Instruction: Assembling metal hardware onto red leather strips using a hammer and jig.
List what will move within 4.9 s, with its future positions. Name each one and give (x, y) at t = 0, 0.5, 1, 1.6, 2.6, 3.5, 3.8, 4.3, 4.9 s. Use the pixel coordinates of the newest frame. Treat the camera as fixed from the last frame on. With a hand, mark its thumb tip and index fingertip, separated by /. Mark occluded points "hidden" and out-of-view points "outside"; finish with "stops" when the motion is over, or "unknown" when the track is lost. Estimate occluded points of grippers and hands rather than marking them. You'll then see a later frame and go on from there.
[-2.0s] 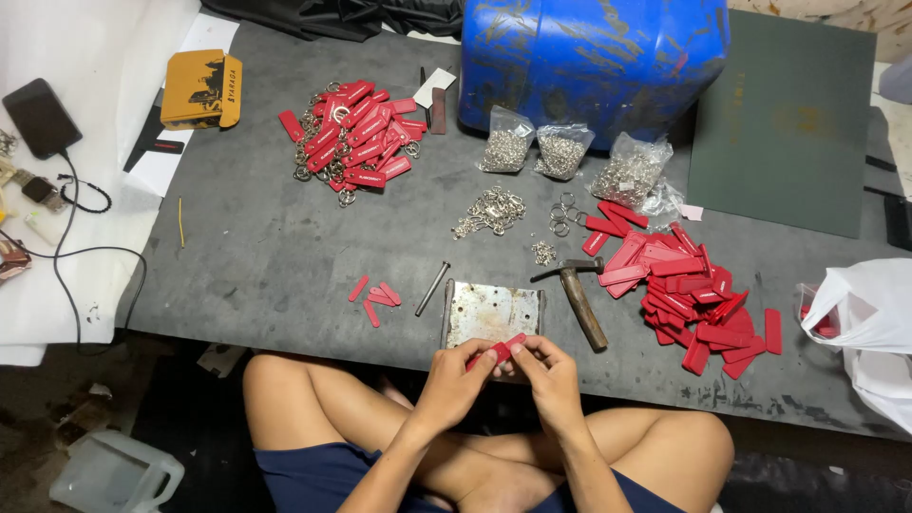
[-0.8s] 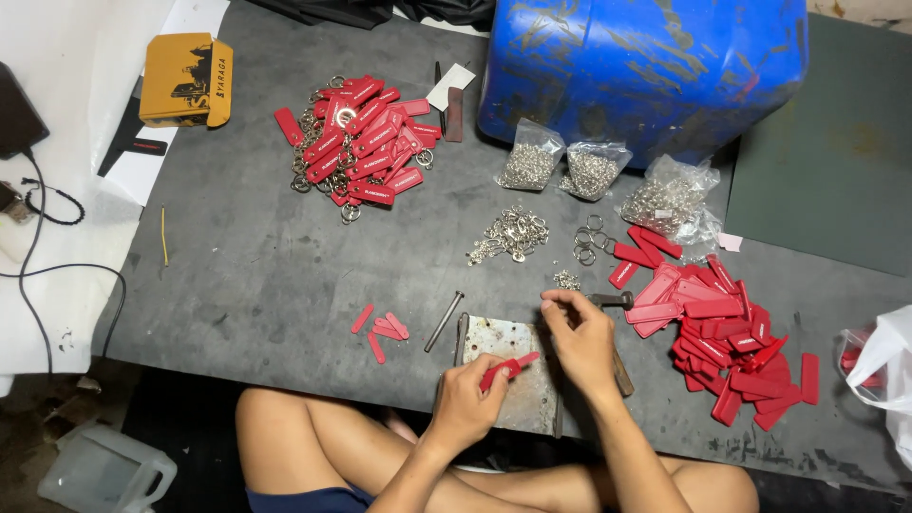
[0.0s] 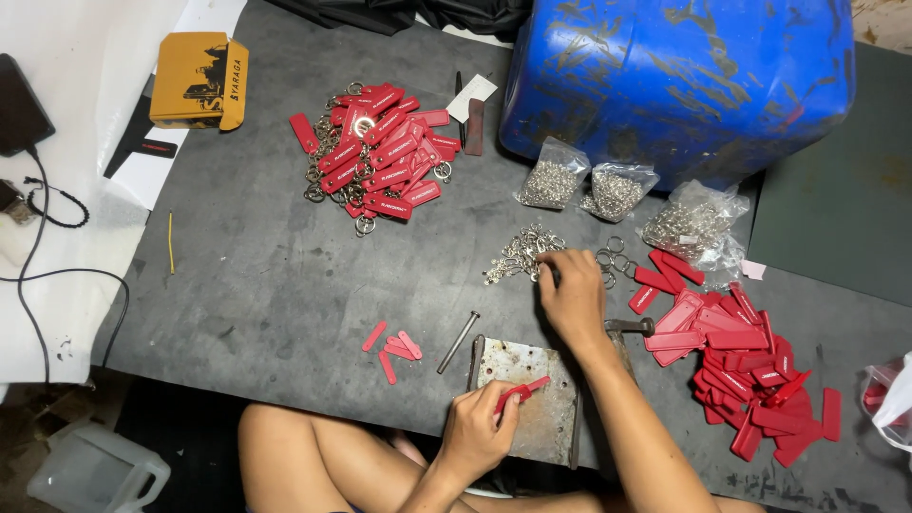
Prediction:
red leather tag with strap: (513, 396) (516, 398) (501, 402) (513, 397) (509, 389) (518, 408) (522, 418) (525, 422) (523, 431)
metal key ring: hidden hidden hidden (560, 374) hidden (558, 379) (556, 384) (557, 404) (561, 422)
left hand: (513, 398)/(513, 397) (515, 401)/(514, 398) (496, 404)/(503, 402) (515, 403)/(518, 400) (509, 393)/(512, 390) (517, 412)/(524, 412) (521, 422)/(528, 421) (529, 431)/(536, 433) (531, 436)/(530, 445)
right hand: (545, 269)/(542, 259) (621, 274)/(620, 267) (602, 291)/(605, 287) (572, 376)/(564, 373) (532, 266)/(547, 277) (577, 378)/(565, 367) (577, 387)/(565, 378) (560, 406)/(547, 404) (544, 433)/(542, 422)

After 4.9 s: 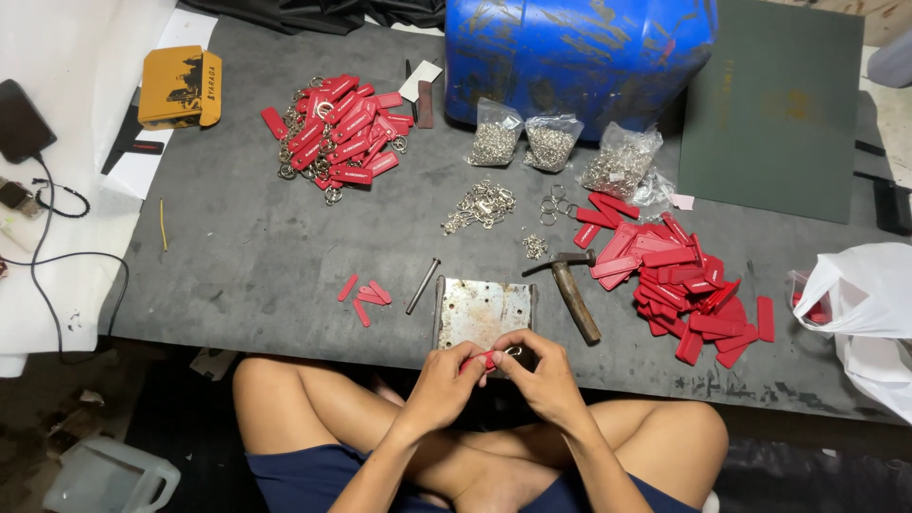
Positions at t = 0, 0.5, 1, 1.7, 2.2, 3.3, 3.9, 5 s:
left hand: (485, 361)/(488, 373) (484, 367)/(486, 376) (484, 362)/(485, 374) (478, 347)/(466, 347) (478, 347)/(463, 347) (482, 346)/(467, 349) stops
right hand: (498, 361)/(497, 352) (505, 363)/(500, 355) (500, 363)/(499, 353) (492, 347)/(494, 347) (502, 347)/(503, 342) (496, 293)/(494, 289) (460, 242)/(464, 241) (493, 343)/(492, 345)

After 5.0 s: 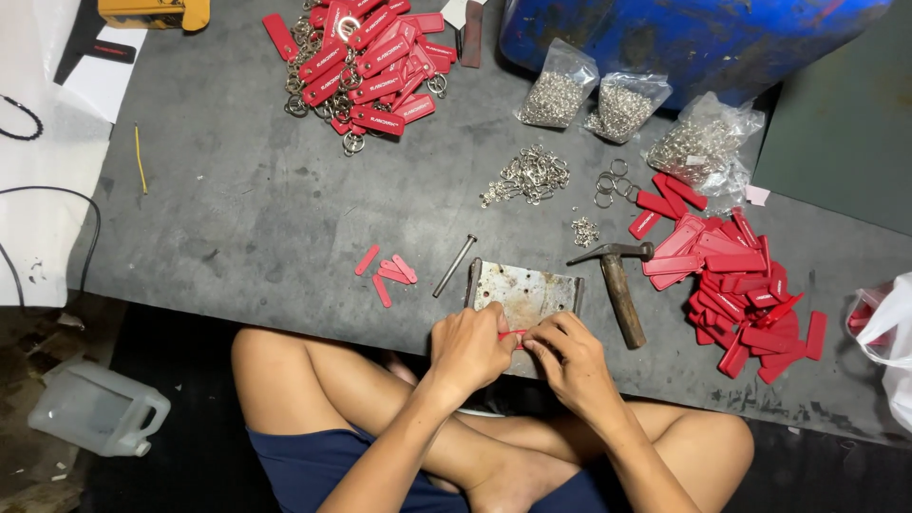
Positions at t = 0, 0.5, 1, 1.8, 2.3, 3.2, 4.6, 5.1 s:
steel rivet punch: (455, 266) (455, 266) (455, 266) (455, 266) (455, 266) (522, 328) (535, 343) (536, 343)
wooden-handled hammer: (618, 292) (618, 292) (618, 292) (618, 292) (618, 292) (618, 292) (621, 293) (617, 404)
left hand: (512, 336)/(496, 338) (511, 333)/(499, 335) (509, 332)/(499, 331) (516, 341)/(514, 327) (518, 343)/(519, 327) (526, 334)/(526, 334) (523, 329)/(532, 338) (512, 340)/(534, 330)
right hand: (527, 340)/(525, 342) (524, 337)/(536, 336) (529, 336)/(534, 318) (524, 344)/(529, 329) (524, 344)/(530, 322) (522, 344)/(528, 327) (606, 298)/(628, 297) (590, 412)/(610, 374)

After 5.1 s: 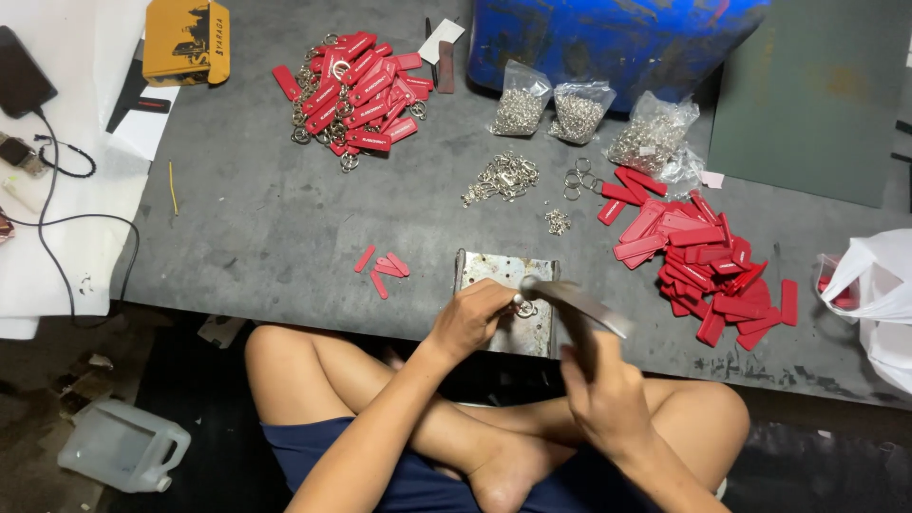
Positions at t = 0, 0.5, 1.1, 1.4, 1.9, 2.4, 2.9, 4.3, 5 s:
red leather tag with strap: hidden hidden (489, 306) (507, 309) (516, 328) (520, 334) (497, 325) hidden hidden
metal key ring: (524, 308) (524, 308) (524, 308) (524, 308) (532, 316) (541, 325) (478, 298) hidden hidden
steel rivet punch: (516, 299) (518, 295) (446, 253) (452, 260) stops
wooden-handled hammer: (584, 336) (584, 318) (593, 273) stops
left hand: (501, 311)/(518, 297) (504, 306)/(521, 292) (449, 261)/(438, 257) (508, 313)/(507, 294) (520, 332)/(524, 340) (523, 336)/(536, 332) (481, 320)/(477, 303) (478, 284)/(490, 270) (533, 310)/(540, 301)
right hand: (570, 359)/(582, 323) (573, 348)/(580, 359) (585, 290)/(604, 265) (516, 319)/(521, 298) (536, 322)/(536, 319) (554, 317)/(549, 299) (498, 340)/(492, 322) (492, 300)/(488, 288) (709, 324)/(752, 306)

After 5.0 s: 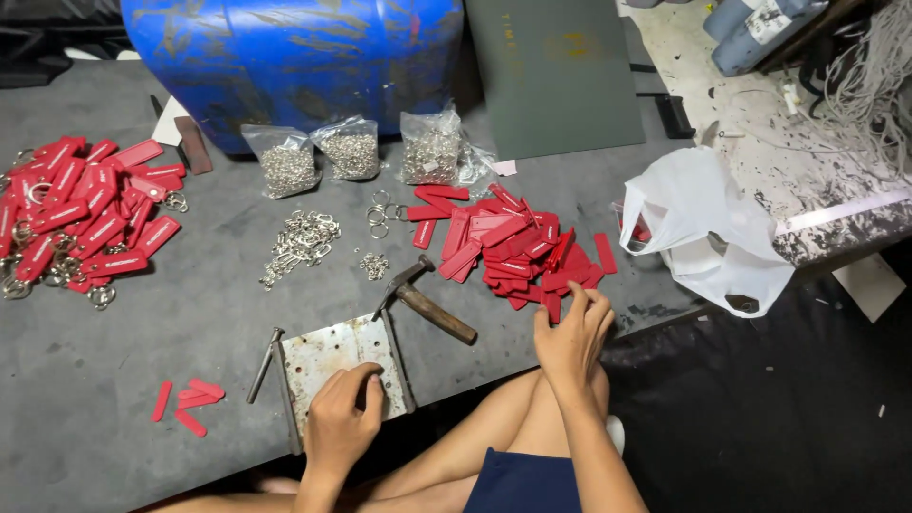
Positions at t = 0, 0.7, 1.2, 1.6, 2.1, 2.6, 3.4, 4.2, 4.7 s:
red leather tag: hidden hidden hidden hidden (498, 322) (352, 399) (214, 444) (281, 407) (344, 405)
narrow red leather strip: (207, 388) (207, 388) (207, 388) (207, 388) (207, 388) (207, 388) (207, 388) (320, 388) (376, 393)
left hand: (372, 381)/(375, 369) (372, 381)/(375, 369) (372, 382)/(375, 372) (372, 383)/(375, 374) (374, 386)/(378, 373) (343, 397)/(348, 388) (206, 440)/(216, 423) (303, 398)/(308, 396) (368, 401)/(375, 397)
right hand: (544, 312)/(568, 283) (475, 337)/(473, 305) (490, 286)/(484, 257) (468, 316)/(460, 287) (488, 345)/(486, 336) (375, 444)/(368, 446) (225, 396)/(228, 385) (334, 385)/(329, 381) (387, 397)/(376, 390)

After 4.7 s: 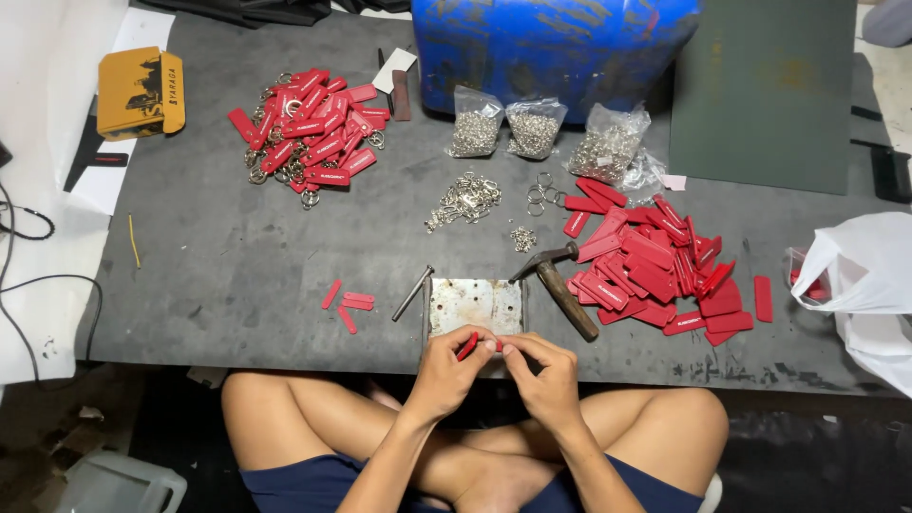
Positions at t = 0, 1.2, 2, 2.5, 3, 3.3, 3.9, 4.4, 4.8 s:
left hand: (491, 349)/(496, 348) (490, 355)/(491, 348) (467, 366)/(484, 349) (487, 354)/(490, 349) (483, 352)/(486, 341) (477, 355)/(490, 344) (480, 358)/(484, 350) (482, 358)/(485, 353) (474, 352)/(478, 346)
right hand: (509, 352)/(500, 342) (512, 359)/(511, 345) (500, 359)/(496, 351) (504, 357)/(499, 352) (517, 357)/(512, 349) (514, 348)/(514, 337) (504, 347)/(504, 337) (503, 350)/(503, 338) (515, 338)/(512, 325)

